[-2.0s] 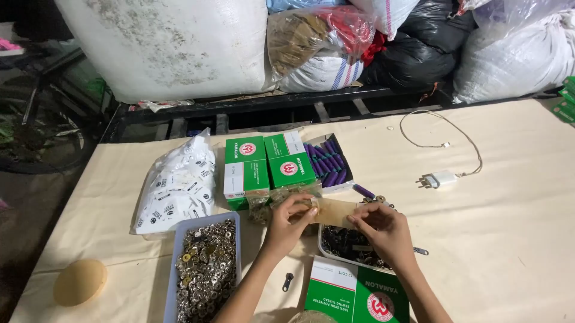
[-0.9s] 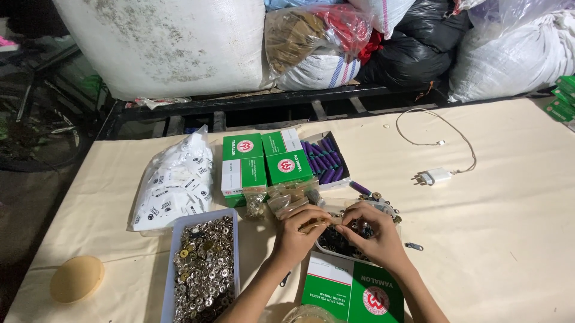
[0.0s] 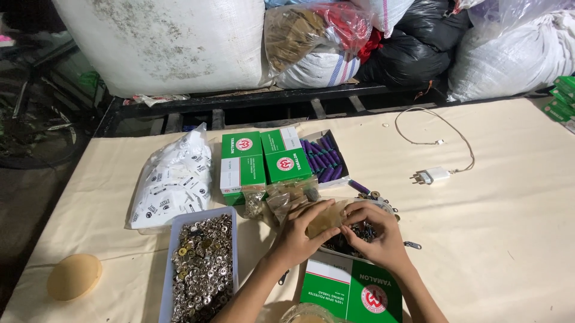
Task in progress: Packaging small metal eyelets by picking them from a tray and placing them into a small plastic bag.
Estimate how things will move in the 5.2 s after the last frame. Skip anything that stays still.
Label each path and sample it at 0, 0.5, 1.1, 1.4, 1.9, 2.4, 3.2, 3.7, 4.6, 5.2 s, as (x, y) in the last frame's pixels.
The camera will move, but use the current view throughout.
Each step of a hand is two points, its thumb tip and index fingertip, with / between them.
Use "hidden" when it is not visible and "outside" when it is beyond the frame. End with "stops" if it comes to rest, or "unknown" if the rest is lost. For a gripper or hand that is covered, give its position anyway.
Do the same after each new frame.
small translucent brownish plastic bag: (325, 220) (323, 218) (309, 206) (310, 211) (306, 209) (306, 208) (314, 215) (307, 209) (320, 221) (325, 205)
left hand: (338, 230)/(334, 200) (334, 228)/(330, 205) (322, 214)/(310, 187) (324, 217)/(317, 199) (315, 206)/(317, 197) (315, 214)/(311, 198) (329, 222)/(321, 201) (314, 206)/(316, 195) (331, 233)/(326, 206) (319, 209)/(310, 193)
right hand: (341, 228)/(343, 228) (339, 227)/(338, 220) (341, 227)/(334, 211) (337, 226)/(336, 222) (348, 216)/(347, 211) (337, 227)/(331, 216) (339, 229)/(329, 214) (336, 229)/(330, 215) (334, 228)/(333, 223) (350, 206)/(347, 209)

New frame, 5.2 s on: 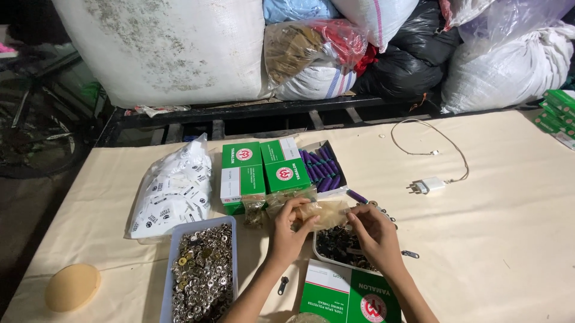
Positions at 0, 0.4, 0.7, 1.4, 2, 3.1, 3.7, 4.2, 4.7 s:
small translucent brownish plastic bag: (324, 214) (325, 218) (324, 225) (316, 220) (316, 215) (318, 225) stops
left hand: (318, 219)/(310, 203) (340, 239)/(324, 197) (328, 238)/(329, 209) (328, 223)/(322, 206) (326, 221)/(322, 199) (332, 234)/(327, 204) (328, 228)/(324, 209) (325, 223)/(319, 205) (327, 226)/(323, 212)
right hand: (349, 216)/(346, 219) (342, 226)/(339, 224) (337, 232)/(333, 232) (349, 222)/(350, 213) (361, 232)/(359, 241) (339, 241)/(333, 235) (348, 228)/(345, 227) (331, 256)/(336, 223) (335, 233)/(336, 226)

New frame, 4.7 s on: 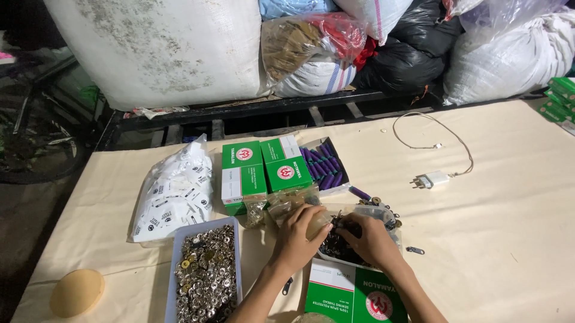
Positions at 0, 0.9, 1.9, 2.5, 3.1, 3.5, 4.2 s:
small translucent brownish plastic bag: (319, 223) (309, 215) (309, 218) (315, 220) (316, 221) (323, 224) (322, 227)
left hand: (329, 225)/(325, 210) (317, 214)/(317, 210) (323, 219)/(312, 206) (328, 223)/(319, 209) (329, 225)/(320, 209) (336, 237)/(325, 209) (338, 233)/(328, 210)
right hand: (337, 231)/(339, 224) (348, 225)/(341, 217) (334, 235)/(332, 227) (358, 213)/(367, 221) (347, 231)/(346, 228) (354, 211)/(351, 219) (359, 217)/(351, 212)

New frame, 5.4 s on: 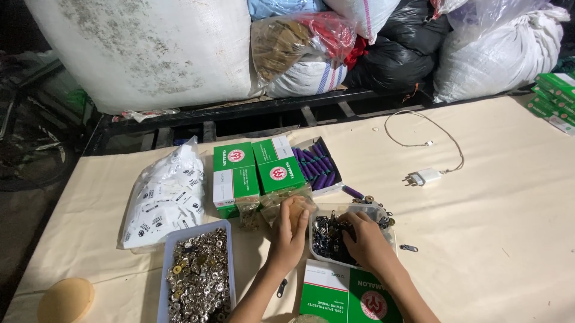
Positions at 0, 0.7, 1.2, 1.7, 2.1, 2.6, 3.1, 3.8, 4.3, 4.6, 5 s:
small translucent brownish plastic bag: (300, 214) (312, 221) (315, 224) (317, 227) (298, 213) (290, 215) (289, 208) (307, 227) (297, 214) stops
small dark metal zipper slider: hidden (338, 212) (350, 215) (334, 219) hidden hidden hidden hidden hidden hidden hidden
left hand: (305, 213)/(301, 200) (323, 223)/(317, 209) (330, 233)/(319, 210) (332, 236)/(324, 214) (298, 210)/(300, 197) (271, 198)/(303, 197) (302, 217)/(282, 188) (322, 226)/(319, 212) (300, 213)/(306, 201) stops
right hand: (344, 232)/(338, 221) (346, 213)/(342, 219) (359, 212)/(358, 198) (343, 224)/(351, 206) (357, 209)/(352, 206) (339, 238)/(339, 234) (332, 247)/(342, 247) (330, 248)/(331, 244) (324, 247)/(323, 241) (321, 242)/(321, 239) (323, 238)/(322, 234)

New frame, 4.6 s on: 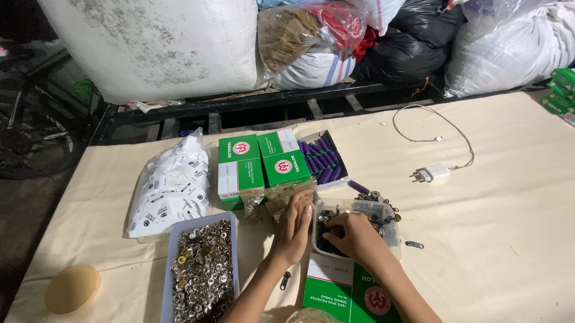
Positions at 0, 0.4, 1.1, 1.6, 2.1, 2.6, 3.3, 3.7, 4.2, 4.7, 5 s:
small translucent brownish plastic bag: (302, 207) (302, 207) (299, 202) (299, 203) (309, 211) (316, 217) (317, 217) (317, 218) (319, 219) (293, 204) (294, 204)
left hand: (307, 207)/(313, 194) (309, 206)/(312, 194) (298, 204)/(309, 192) (297, 205)/(308, 192) (320, 213)/(312, 191) (328, 228)/(320, 201) (328, 227)/(318, 199) (332, 230)/(319, 199) (331, 230)/(320, 199) (279, 194)/(284, 182) (277, 196)/(284, 182)
right hand: (326, 236)/(326, 233) (328, 232)/(327, 228) (333, 230)/(328, 223) (323, 233)/(321, 224) (323, 231)/(321, 231) (340, 212)/(333, 208) (345, 208)/(337, 200) (343, 210)/(335, 201) (345, 215)/(332, 198) (348, 211)/(340, 211) (348, 234)/(343, 217)

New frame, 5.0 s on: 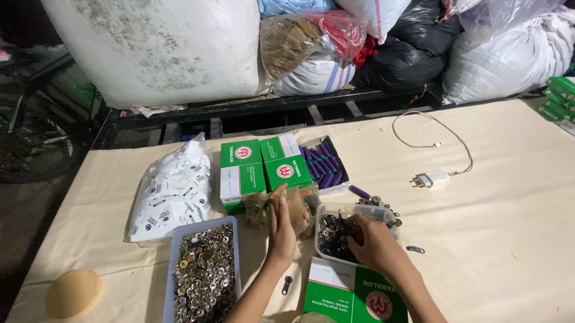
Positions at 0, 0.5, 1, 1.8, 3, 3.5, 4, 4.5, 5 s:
small translucent brownish plastic bag: (296, 209) (311, 214) (310, 212) (309, 214) (321, 223) stops
small dark metal zipper slider: hidden hidden hidden hidden (347, 209) (333, 216) (336, 214) (338, 214) hidden
left hand: (279, 201)/(286, 187) (321, 216)/(310, 192) (318, 215)/(311, 195) (316, 212)/(311, 194) (333, 228)/(329, 206) (325, 233)/(326, 206) (329, 231)/(327, 206) stops
right hand: (349, 239)/(344, 222) (360, 220)/(353, 211) (350, 230)/(351, 228) (339, 242)/(340, 231) (349, 216)/(345, 204) (334, 222)/(332, 210) (339, 219)/(337, 211) (341, 218)/(337, 211) (358, 218)/(350, 215)

